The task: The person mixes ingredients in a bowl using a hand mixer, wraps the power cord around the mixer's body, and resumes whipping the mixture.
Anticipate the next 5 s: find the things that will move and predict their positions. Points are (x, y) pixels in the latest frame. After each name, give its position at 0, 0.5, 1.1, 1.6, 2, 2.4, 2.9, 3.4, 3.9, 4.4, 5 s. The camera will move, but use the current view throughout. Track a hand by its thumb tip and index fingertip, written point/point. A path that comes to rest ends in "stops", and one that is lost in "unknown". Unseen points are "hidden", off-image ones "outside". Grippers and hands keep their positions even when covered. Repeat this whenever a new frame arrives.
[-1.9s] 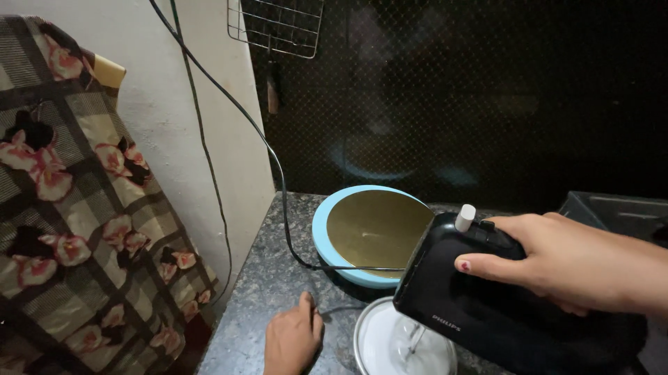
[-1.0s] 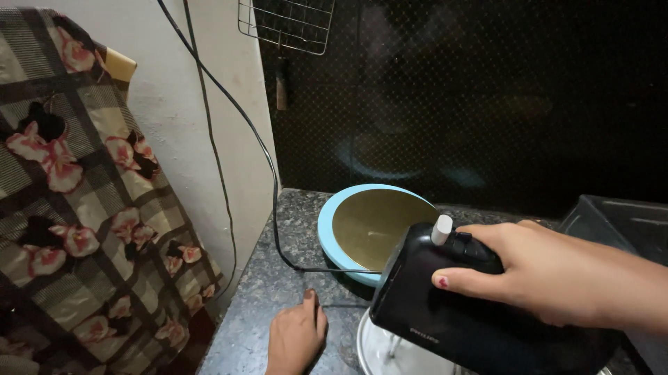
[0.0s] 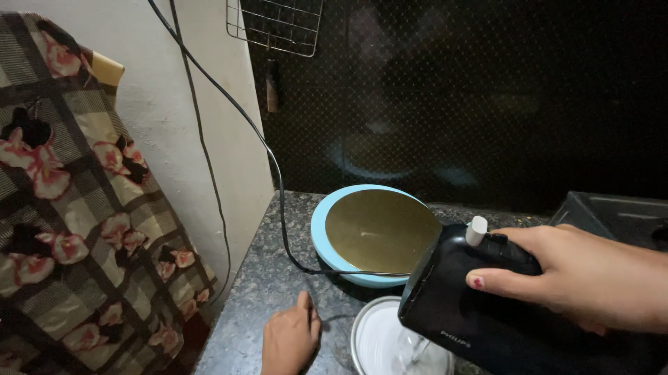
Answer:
black Philips hand mixer with power cord: (514, 312) (500, 302) (471, 297) (483, 303) (508, 310) (513, 308) (499, 300) (477, 294) (481, 308) (515, 311) (501, 313)
left hand: (315, 312)/(306, 309) (317, 312)/(307, 292) (316, 310)/(307, 292) (317, 311)/(306, 294) (316, 311)/(306, 293) (315, 311)/(306, 304) (315, 312)/(307, 291) (315, 313)/(307, 297) (314, 309)/(306, 297) (316, 313)/(307, 303) (316, 314)/(308, 294)
right hand: (477, 281)/(488, 269) (465, 269)/(470, 245) (428, 262)/(451, 259) (447, 272)/(457, 253) (472, 279)/(482, 263) (477, 273)/(486, 263) (462, 269)/(470, 247) (441, 260)/(454, 255) (439, 277)/(456, 258) (480, 279)/(488, 265) (454, 281)/(468, 272)

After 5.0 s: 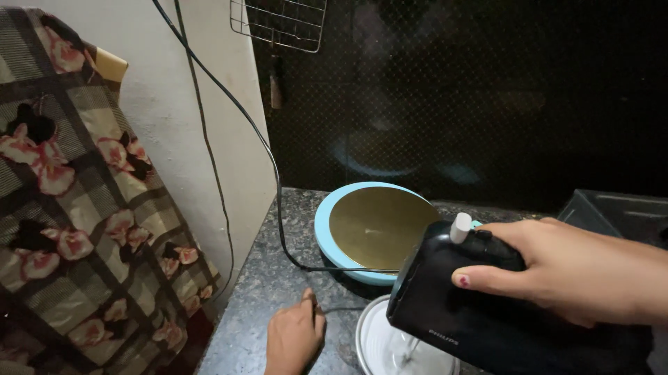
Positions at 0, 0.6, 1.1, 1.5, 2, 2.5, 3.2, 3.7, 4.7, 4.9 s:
black Philips hand mixer with power cord: (504, 310) (474, 298) (500, 313) (520, 316) (517, 304) (498, 293) (500, 316) (523, 307) (479, 300) (484, 309)
right hand: (458, 278)/(471, 269) (427, 265)/(453, 263) (452, 285)/(465, 272) (486, 285)/(490, 262) (478, 272)/(486, 252) (463, 260)/(475, 252) (457, 288)/(467, 273) (487, 273)/(492, 257) (438, 270)/(453, 260) (442, 280)/(457, 272)

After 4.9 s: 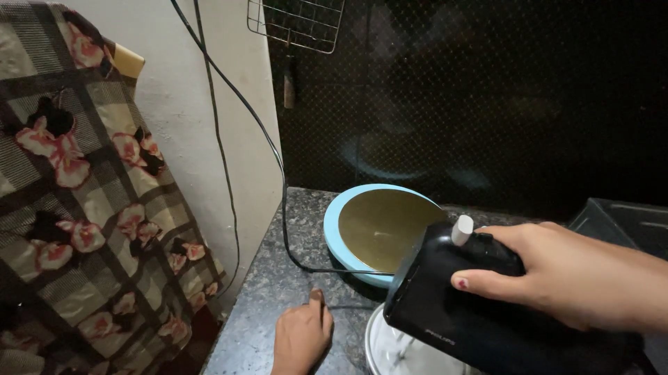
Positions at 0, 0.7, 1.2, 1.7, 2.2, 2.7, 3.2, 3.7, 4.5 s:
black Philips hand mixer with power cord: (501, 312) (538, 318) (523, 305) (501, 299) (500, 310) (531, 320) (536, 310) (520, 299) (492, 306)
right hand: (459, 281)/(473, 274) (499, 283)/(510, 270) (484, 272)/(488, 260) (461, 267)/(478, 260) (467, 279)/(478, 268) (491, 290)/(503, 278) (498, 273)/(512, 267) (479, 263)/(500, 264) (449, 271)/(470, 273)

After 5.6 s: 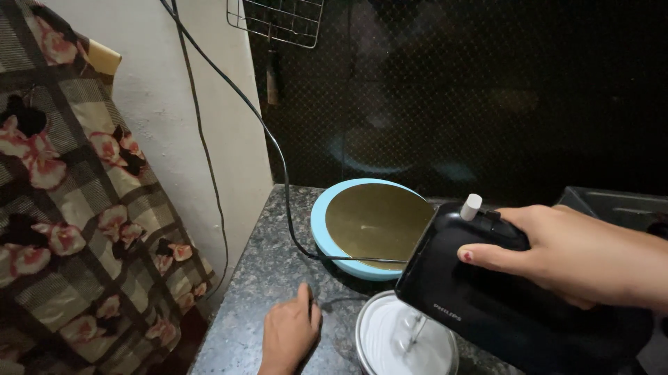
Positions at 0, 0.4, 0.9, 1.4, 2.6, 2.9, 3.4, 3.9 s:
black Philips hand mixer with power cord: (509, 291) (493, 285) (473, 300) (502, 313) (500, 305) (515, 308) (493, 312) (466, 321)
left hand: (314, 304)/(307, 295) (313, 305)/(307, 288) (312, 304)/(304, 292) (311, 304)/(304, 290) (320, 286)/(314, 278) (470, 270)/(450, 245) (551, 334)/(475, 262) (512, 305)/(441, 217)
right hand: (467, 257)/(474, 247) (456, 251)/(484, 257) (428, 271)/(456, 267) (461, 283)/(472, 269) (457, 252)/(482, 244) (468, 241)/(474, 214) (524, 228)/(482, 228) (500, 230)/(447, 232)

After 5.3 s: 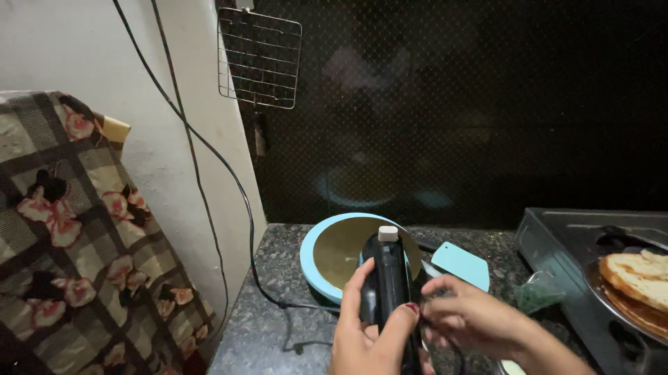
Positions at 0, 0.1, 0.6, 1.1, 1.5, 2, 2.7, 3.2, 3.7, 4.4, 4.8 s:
black Philips hand mixer with power cord: (390, 302) (391, 301) (389, 304) (380, 317) (362, 333) (367, 319) (349, 345) (359, 325) (376, 333) (384, 339) (398, 325)
left hand: (408, 306)/(370, 260) (406, 306)/(369, 263) (387, 297)/(377, 252) (381, 291)/(399, 266) (351, 316)/(373, 280) (361, 286)/(380, 256) (339, 321)/(366, 284) (348, 285)/(371, 262) (373, 298)/(396, 270) (379, 303)/(407, 276) (394, 287)/(418, 273)
right hand: (424, 304)/(421, 296) (432, 284)/(427, 278) (432, 232)/(400, 220) (397, 250)/(383, 246) (374, 274)/(365, 268) (381, 251)/(376, 248) (364, 279)/(358, 274) (375, 258)/(371, 255) (399, 263)/(395, 262) (411, 267)/(406, 264) (424, 255)/(420, 254)

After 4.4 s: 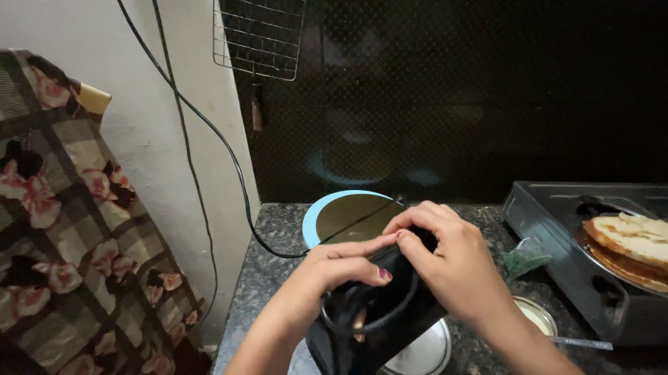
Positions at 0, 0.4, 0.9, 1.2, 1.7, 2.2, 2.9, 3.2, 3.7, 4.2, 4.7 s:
black Philips hand mixer with power cord: (376, 307) (388, 294) (404, 308) (396, 314) (382, 297) (411, 292) (393, 304) (403, 300) (402, 303) (387, 306) (390, 306)
left hand: (370, 271)/(395, 245) (384, 255)/(405, 243) (404, 273)/(421, 274) (395, 288)/(423, 257) (380, 258)/(406, 239) (408, 255)/(427, 256) (388, 269)/(406, 276) (399, 264)/(424, 257) (402, 272)/(426, 244) (387, 270)/(412, 247) (389, 267)/(411, 265)
right hand: (401, 234)/(394, 233) (413, 223)/(407, 223) (432, 233)/(426, 236) (424, 243)/(420, 242) (413, 225)/(409, 226) (439, 220)/(434, 223) (423, 234)/(417, 237) (435, 231)/(428, 235) (431, 231)/(425, 234) (419, 233)/(412, 235) (425, 231)/(416, 234)

